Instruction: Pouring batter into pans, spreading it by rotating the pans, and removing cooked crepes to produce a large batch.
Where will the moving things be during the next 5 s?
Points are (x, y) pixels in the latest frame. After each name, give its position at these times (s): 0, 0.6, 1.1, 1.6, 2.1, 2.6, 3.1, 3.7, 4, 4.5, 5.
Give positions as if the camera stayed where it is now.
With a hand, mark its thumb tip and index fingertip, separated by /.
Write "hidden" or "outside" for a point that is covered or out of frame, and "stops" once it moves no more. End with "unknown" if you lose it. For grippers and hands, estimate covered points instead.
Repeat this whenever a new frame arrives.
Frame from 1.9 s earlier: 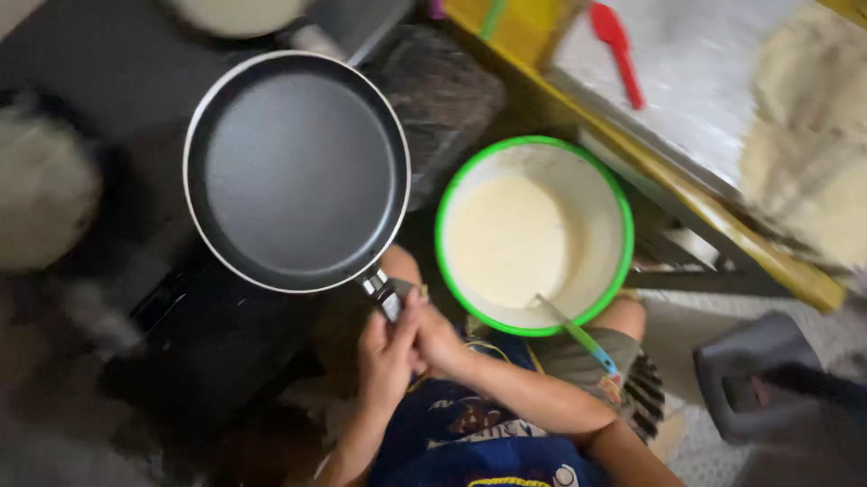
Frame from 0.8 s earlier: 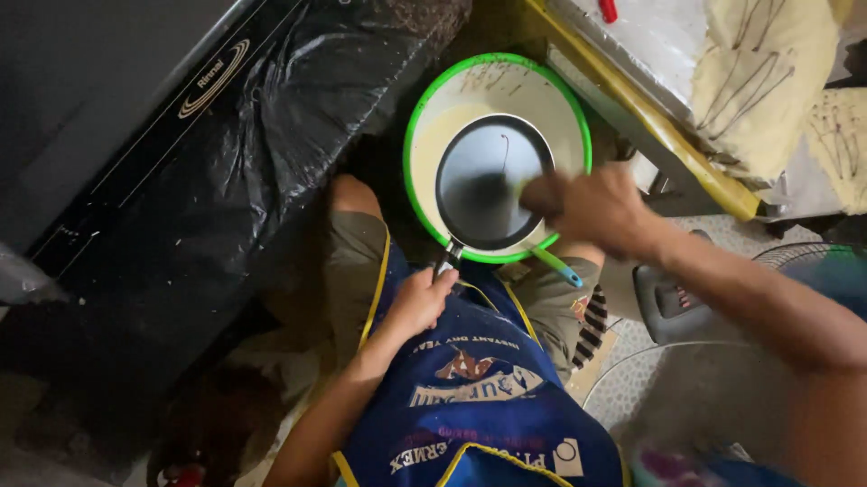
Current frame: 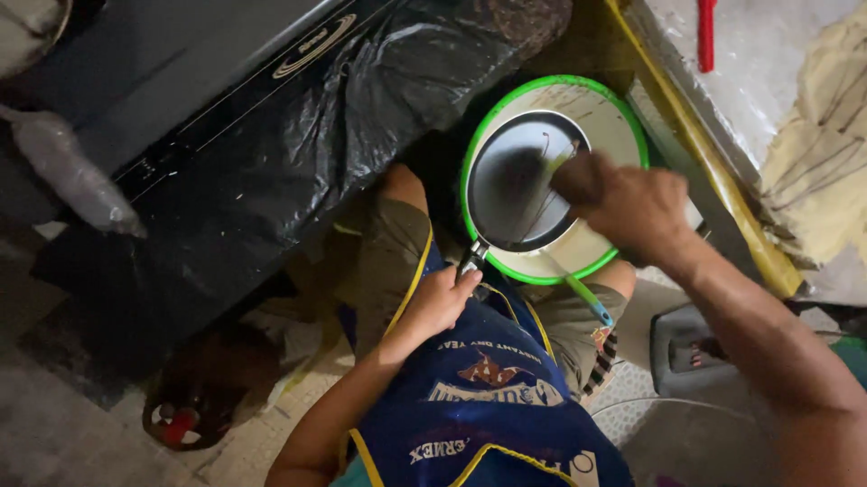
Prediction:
green frying pan with black handle: (528, 181) (276, 64) (485, 142) (540, 166) (562, 167) (551, 157) (592, 159) (598, 204) (607, 205) (589, 196) (620, 196)
chocolate squeeze bottle with green cap: (585, 183) (481, 45) (392, 58) stops
ladle with green and blue handle: (580, 288) (580, 288) (556, 259) (628, 251) (638, 232) (658, 199) (636, 236) (662, 220) (667, 221) (650, 224) (584, 270)
left hand: (477, 274)/(464, 296) (346, 256)/(349, 282) (425, 275)/(406, 283) (455, 230)/(428, 239) (482, 218)/(468, 235) (474, 212)/(469, 234) (521, 225)/(517, 248) (505, 256)/(492, 273) (514, 261)/(501, 278) (501, 255)/(489, 273) (492, 228)/(466, 235)
right hand: (571, 214)/(593, 160) (434, 85)/(483, 30) (550, 263)/(556, 256) (654, 291)/(652, 285) (655, 296)/(664, 266) (656, 264)/(671, 233) (642, 301)/(654, 276) (651, 290)/(671, 265) (661, 300)/(682, 273) (649, 298)/(671, 277) (590, 305)/(592, 301)

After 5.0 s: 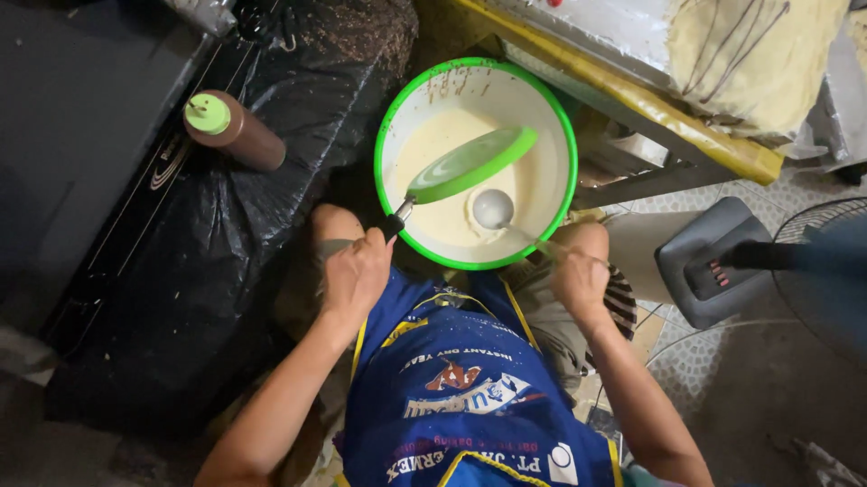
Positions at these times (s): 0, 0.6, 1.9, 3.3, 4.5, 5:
green frying pan with black handle: (471, 165) (451, 137) outside outside hidden hidden
dark frying pan with foil-wrapped handle: hidden hidden outside outside (485, 209) (456, 202)
chocolate squeeze bottle with green cap: (236, 133) (236, 133) (236, 133) (236, 133) (541, 215) (546, 190)
ladle with green and blue handle: (526, 237) (520, 246) (547, 259) stops
thin crepe with chocolate stripes: hidden hidden outside (754, 37) stops
left hand: (396, 236)/(374, 251) (409, 233)/(396, 243) outside (489, 192)/(452, 148) (458, 297)/(450, 315) (432, 301)/(428, 320)
right hand: (553, 267)/(556, 262) (534, 274)/(537, 251) (601, 116)/(564, 100) (547, 127)/(528, 141) (534, 255)/(538, 203) (521, 217)/(563, 180)

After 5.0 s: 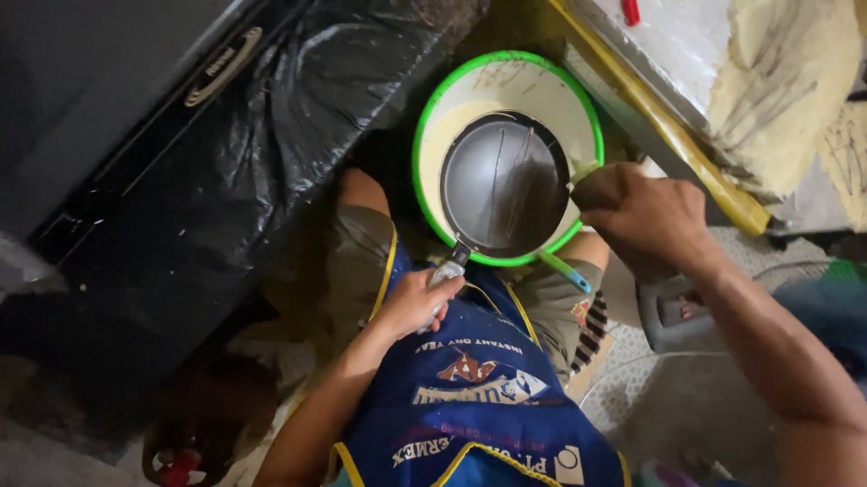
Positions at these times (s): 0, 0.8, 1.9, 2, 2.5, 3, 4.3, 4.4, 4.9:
dark frying pan with foil-wrapped handle: (505, 185) (358, 151) (523, 147) (517, 135) (508, 129) (558, 166) (585, 186) (568, 183) (524, 150)
chocolate squeeze bottle with green cap: (606, 192) (306, 56) stops
ladle with green and blue handle: (559, 266) hidden (571, 190) (570, 182) (584, 163) (571, 181) (539, 238) (532, 237) (537, 247)
left hand: (461, 279)/(450, 297) (375, 308)/(362, 320) (449, 200)/(437, 223) (448, 193)/(436, 219) (458, 220)/(461, 241) (493, 211)/(481, 237) (452, 224)/(433, 214) (448, 222)/(430, 218) (460, 230)/(441, 236)
right hand: (577, 213)/(617, 187) (459, 204)/(466, 169) (621, 251)/(622, 221) (615, 244)/(618, 212) (634, 231)/(635, 199) (603, 250)/(616, 219) (562, 268)/(557, 250) (558, 267)/(551, 253) (542, 270)/(557, 239)

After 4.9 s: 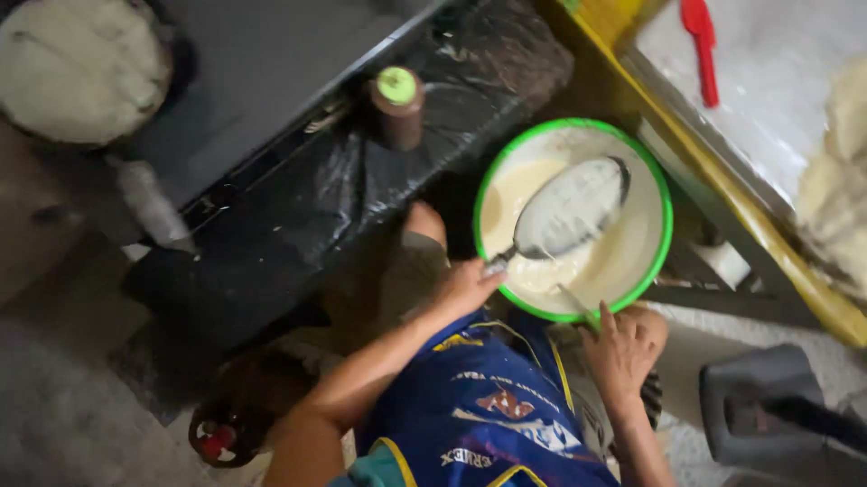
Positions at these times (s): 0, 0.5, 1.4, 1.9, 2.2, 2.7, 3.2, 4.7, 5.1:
dark frying pan with foil-wrapped handle: (572, 208) (542, 226) (40, 58) hidden hidden hidden (115, 42) stops
dark frying pan with foil-wrapped handle: (81, 65) (81, 65) (620, 94) outside outside outside (483, 59) (541, 218) (234, 132)
chocolate squeeze bottle with green cap: (398, 108) (398, 108) (398, 108) (398, 108) (398, 108) (398, 108) hidden (624, 268) (489, 108)
ladle with green and blue handle: (583, 310) (588, 315) (598, 326) (598, 326) (598, 326) (598, 326) (598, 326) (598, 326) (608, 314)
thin crepe with chocolate stripes: (80, 65) (80, 65) (614, 92) (735, 132) (801, 155) outside stops
left hand: (504, 276)/(486, 279) (484, 298)/(479, 294) (156, 166)/(191, 180) (253, 275)/(317, 280) (336, 277)/(375, 300) (379, 280)/(399, 297) (551, 264)/(523, 212) (492, 309)/(478, 323) (360, 292)/(358, 293)
right hand: (583, 333)/(604, 305) (208, 209)/(219, 221) (682, 273)/(630, 230) outside (857, 245)/outside outside (562, 220)/(522, 227) (600, 284)/(626, 258) (450, 134)/(479, 90)

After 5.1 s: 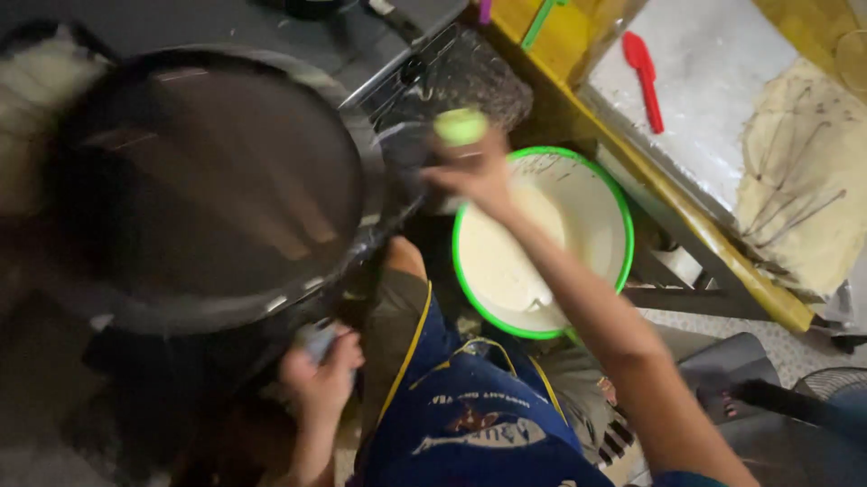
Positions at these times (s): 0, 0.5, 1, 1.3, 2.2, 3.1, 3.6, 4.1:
dark frying pan with foil-wrapped handle: (210, 189) (408, 220) (492, 221) (500, 213) (503, 189) (556, 246) (530, 239) (525, 259)
chocolate squeeze bottle with green cap: (463, 149) (358, 157) stops
ladle with green and blue handle: (589, 329) (598, 313) (607, 296) (631, 302) (618, 235) (654, 261) (654, 279) (566, 327)
left hand: (351, 339)/(350, 340) (410, 360)/(389, 366) (455, 300)/(425, 307) (462, 282)/(433, 281) (498, 295)/(496, 312) (519, 326)/(506, 339) (504, 314)/(480, 318) (468, 293)/(468, 300)
right hand: (430, 177)/(453, 134) (512, 296)/(525, 272) (643, 329)/(643, 325) (694, 346)/(687, 327) (673, 310)/(671, 279) (677, 340)/(688, 310) (671, 343)/(684, 323) (592, 359)/(582, 341)

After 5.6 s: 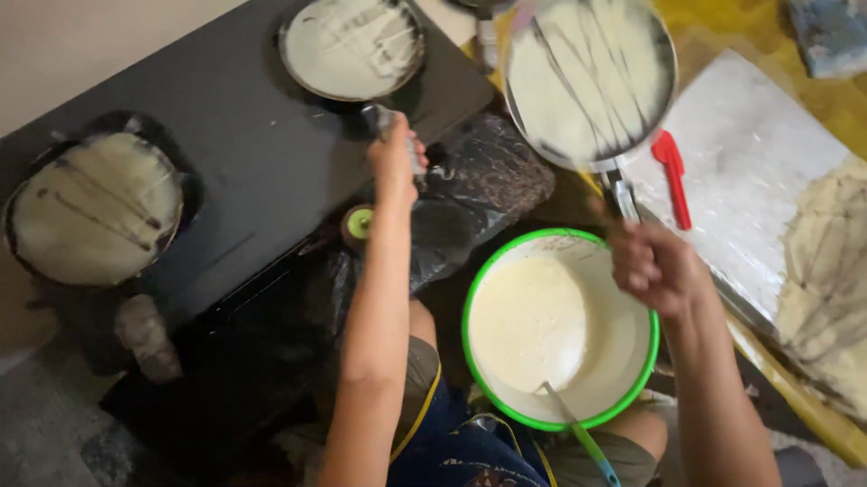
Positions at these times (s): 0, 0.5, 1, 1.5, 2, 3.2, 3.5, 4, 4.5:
green frying pan with black handle: (591, 76) outside (864, 280) (852, 242) (379, 239) (580, 370) (562, 349) (229, 276) (497, 315)
dark frying pan with foil-wrapped handle: (352, 43) (333, 64) (333, 64) (333, 64) (333, 64) (333, 64) (333, 64) (333, 64) hidden
chocolate squeeze bottle with green cap: (359, 230) (359, 230) (359, 230) (359, 230) hidden (633, 426) (646, 419) (410, 248) (399, 239)
ladle with green and blue handle: (580, 430) (580, 430) (580, 430) (580, 430) (580, 430) (580, 430) (580, 430) (572, 420) (566, 411)
thin crepe with chocolate stripes: (588, 76) outside outside outside stops
left hand: (402, 119)/(415, 137) (432, 226)/(498, 242) (488, 363)/(508, 382) (554, 403)/(551, 396) (417, 393)/(421, 380) (513, 436)/(501, 459) (497, 426)/(490, 450) (303, 437)/(311, 478) (434, 417)/(425, 430)
right hand: (624, 221)/(619, 223) (818, 391)/(847, 396) (850, 391)/outside (866, 348)/outside (437, 364)/(428, 385) (613, 457)/(640, 426) (622, 438)/(650, 413) (394, 266)/(432, 220) (573, 435)/(582, 418)

